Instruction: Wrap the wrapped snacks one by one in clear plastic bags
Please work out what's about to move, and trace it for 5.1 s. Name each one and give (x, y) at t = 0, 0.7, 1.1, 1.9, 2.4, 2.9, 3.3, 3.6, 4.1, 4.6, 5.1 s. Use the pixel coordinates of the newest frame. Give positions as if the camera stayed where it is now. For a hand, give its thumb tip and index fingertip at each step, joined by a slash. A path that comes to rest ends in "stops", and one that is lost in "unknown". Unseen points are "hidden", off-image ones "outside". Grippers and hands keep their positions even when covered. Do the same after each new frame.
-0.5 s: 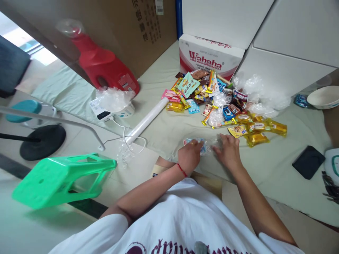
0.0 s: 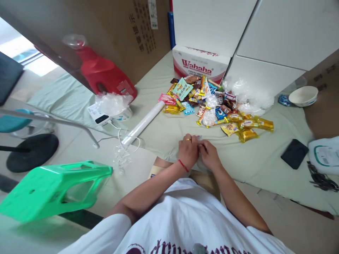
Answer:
blue and red snack packet: (199, 141) (300, 127) (278, 98) (274, 97) stops
clear plastic bag: (199, 142) (299, 127) (278, 98) (274, 97) stops
crumpled clear plastic bag: (209, 117) (209, 117) (209, 117) (209, 115) (195, 132) (192, 134) (197, 138) (196, 143) (190, 143) (190, 138) (191, 136)
left hand: (197, 145)/(195, 140) (187, 141)/(190, 135) (174, 139)/(177, 135) (176, 138)/(176, 137) (182, 135)/(183, 136) (184, 135)/(186, 140) (186, 132)/(187, 137) (179, 128)/(179, 135) (177, 128)/(177, 135) (173, 133)/(170, 133) (168, 125)/(166, 122)
right hand: (200, 145)/(198, 147) (299, 130)/(300, 136) (276, 97)/(280, 100) (211, 116)/(210, 119) (201, 131)/(205, 138) (194, 131)/(199, 137) (204, 129)/(209, 136) (210, 127)/(214, 134) (195, 140)/(196, 141) (202, 131)/(205, 132) (209, 129)/(213, 130)

